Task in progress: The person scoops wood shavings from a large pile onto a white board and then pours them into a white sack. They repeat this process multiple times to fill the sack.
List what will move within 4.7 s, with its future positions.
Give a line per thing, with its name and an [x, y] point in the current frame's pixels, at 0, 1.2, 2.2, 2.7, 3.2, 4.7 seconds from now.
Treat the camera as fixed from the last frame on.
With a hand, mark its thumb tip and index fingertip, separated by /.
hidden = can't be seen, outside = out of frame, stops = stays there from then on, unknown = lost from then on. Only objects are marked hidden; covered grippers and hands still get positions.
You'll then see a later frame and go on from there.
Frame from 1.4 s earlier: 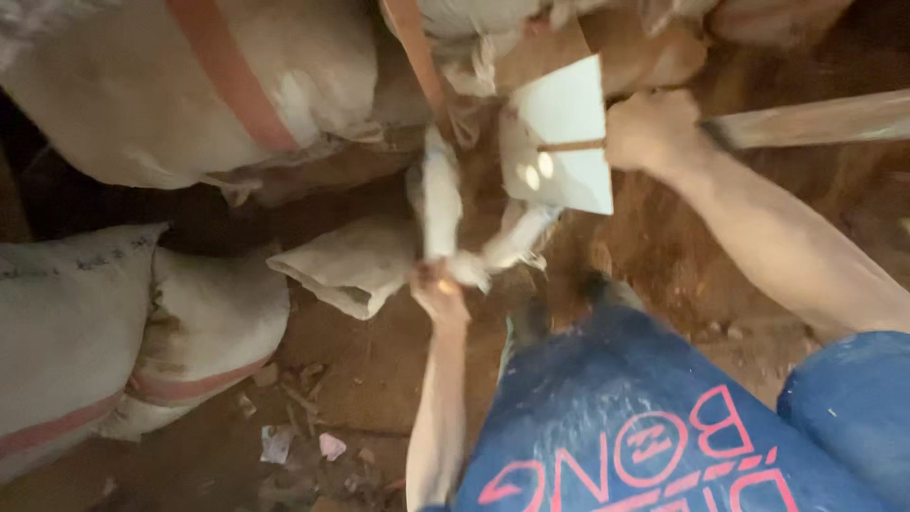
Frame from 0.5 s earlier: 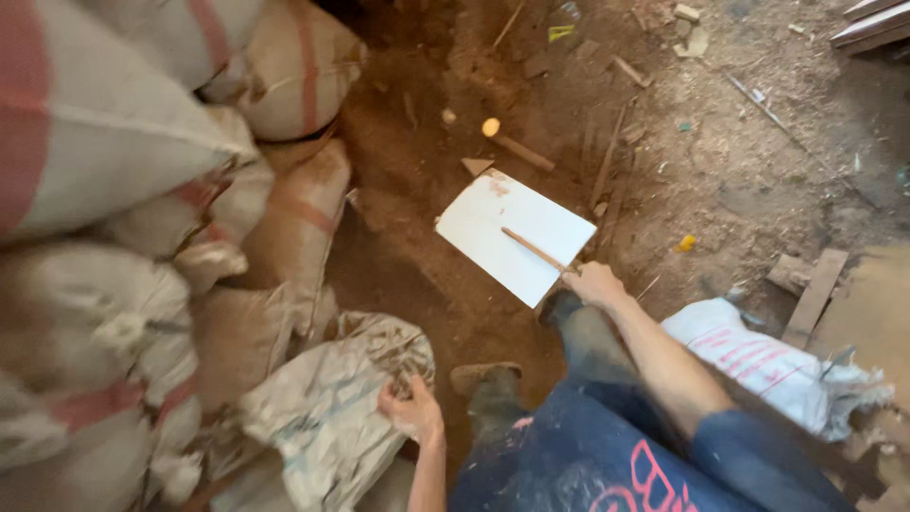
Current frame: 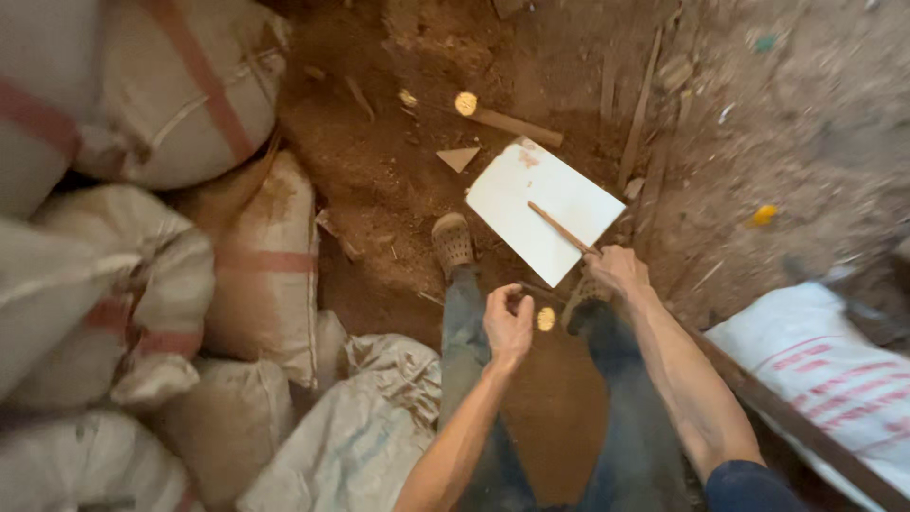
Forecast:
white board scoop with wooden handle: [545, 212] [570, 136] [485, 99] [474, 80] [476, 66] [393, 347]
left hand: [527, 298]/[518, 289] [500, 256]/[495, 251] [466, 206]/[459, 202] [465, 215]/[456, 216] [452, 209]/[444, 206] outside
right hand: [588, 256]/[599, 259] [590, 188]/[603, 186] [486, 121]/[493, 127] [462, 99]/[473, 103] [464, 99]/[473, 106] [447, 369]/[466, 366]

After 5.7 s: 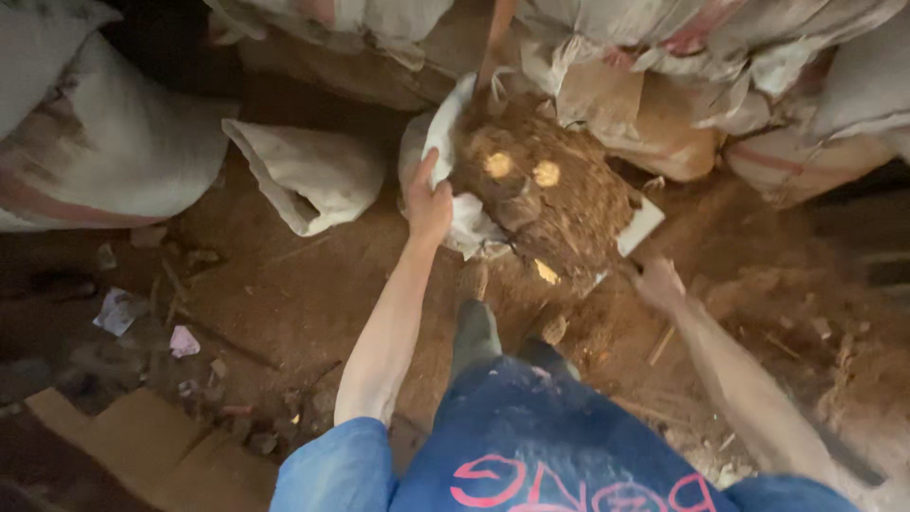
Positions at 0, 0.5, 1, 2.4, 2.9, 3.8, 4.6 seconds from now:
white board scoop with wooden handle: [623, 228] [558, 190] [644, 210] [678, 377] [687, 355] [704, 344] [779, 363]
open white sack with blue stripes: [452, 178] [462, 175] [499, 162] [348, 119] stops
left hand: [441, 184]/[437, 149] [432, 213]/[412, 160] [453, 189]/[426, 144] [668, 390]/[671, 389] [694, 389]/[692, 381] [707, 377]/[706, 369] [706, 361]/[707, 352]
right hand: [621, 266]/[627, 258] [566, 203]/[602, 188] [704, 263]/[714, 290] [652, 385]/[638, 383] [671, 359]/[660, 358] [697, 349]/[685, 351] [770, 386]/[767, 391]

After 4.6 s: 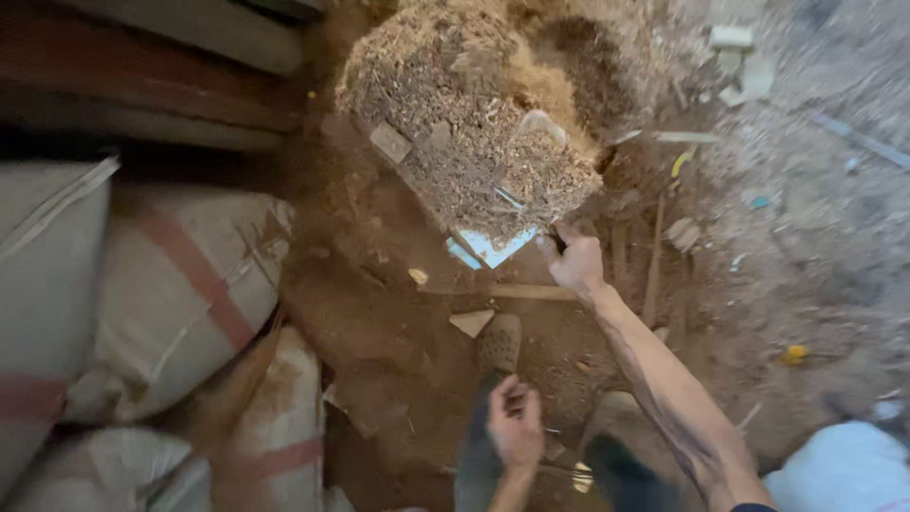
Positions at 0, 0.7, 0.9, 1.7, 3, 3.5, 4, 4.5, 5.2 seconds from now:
white board scoop with wooden handle: [495, 235] outside outside outside outside [613, 401] [563, 260] [535, 223] [504, 186]
left hand: [532, 394]/[516, 381] outside outside outside outside outside [540, 428]/[536, 402] [527, 378]/[517, 354] [491, 344]/[478, 316]
right hand: [540, 240]/[553, 225] outside outside outside outside [658, 484]/[661, 487] [572, 320]/[575, 331] [540, 261]/[544, 269] [522, 195]/[531, 200]

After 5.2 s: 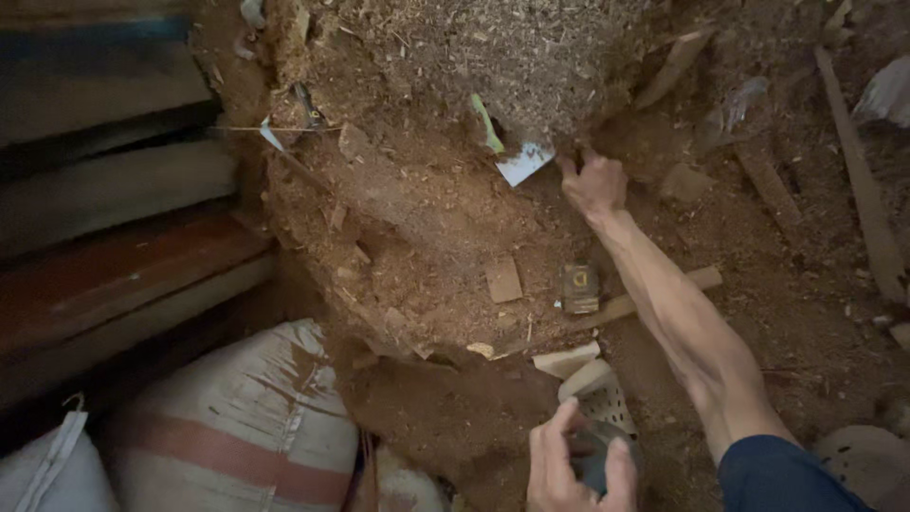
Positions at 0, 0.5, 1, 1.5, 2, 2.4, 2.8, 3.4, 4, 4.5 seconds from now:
white board scoop with wooden handle: [529, 156] [550, 205] [612, 369] outside outside outside outside outside outside [706, 307]
left hand: [614, 442]/[572, 401] [653, 454]/[601, 411] outside outside outside outside outside outside outside outside
right hand: [560, 157]/[579, 153] [602, 203]/[614, 194] [691, 363]/[712, 348] outside outside outside outside outside outside [828, 392]/[853, 389]

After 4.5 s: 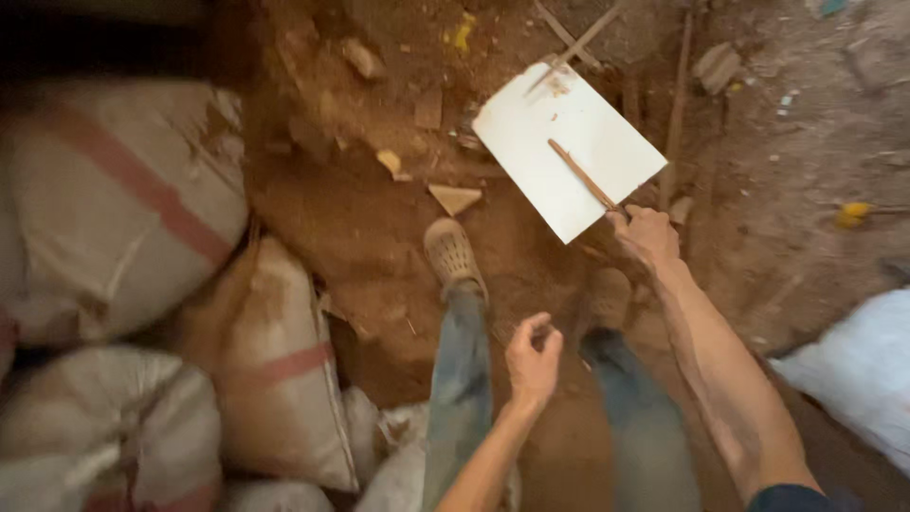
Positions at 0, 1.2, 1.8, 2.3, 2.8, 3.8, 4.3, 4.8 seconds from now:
white board scoop with wooden handle: [567, 152] outside [433, 18] [456, 193] outside outside outside outside
open white sack with blue stripes: [398, 462] [398, 462] [398, 462] [398, 462] [398, 462] outside outside outside
left hand: [556, 331]/[546, 315] [445, 231]/[431, 218] [455, 230]/[437, 221] [439, 391]/[424, 377] outside outside outside outside
right hand: [609, 216]/[623, 225] [397, 35]/[411, 38] [424, 64]/[437, 68] [465, 247]/[477, 251] outside outside outside outside

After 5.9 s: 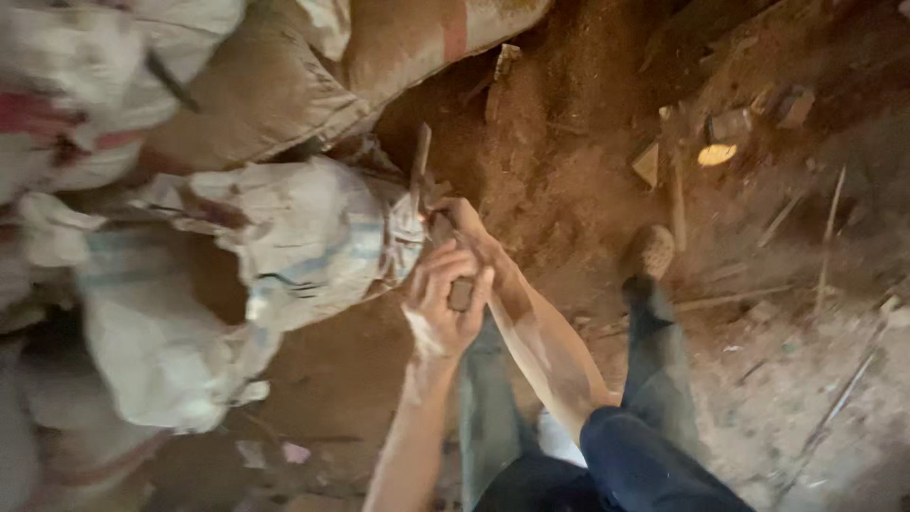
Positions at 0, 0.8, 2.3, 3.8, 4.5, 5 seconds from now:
white board scoop with wooden handle: [421, 168] [726, 138] [560, 304] [593, 61] outside [631, 105]
left hand: [485, 270]/[468, 268] [673, 412]/[656, 416] [665, 412]/[665, 419] [815, 181]/[830, 162] [691, 288]/[687, 285] [747, 221]/[759, 212]
right hand: [429, 209]/[428, 211] [631, 231]/[631, 227] [530, 327]/[533, 328] [604, 116]/[599, 125] [734, 145]/[742, 138] [582, 164]/[572, 162]

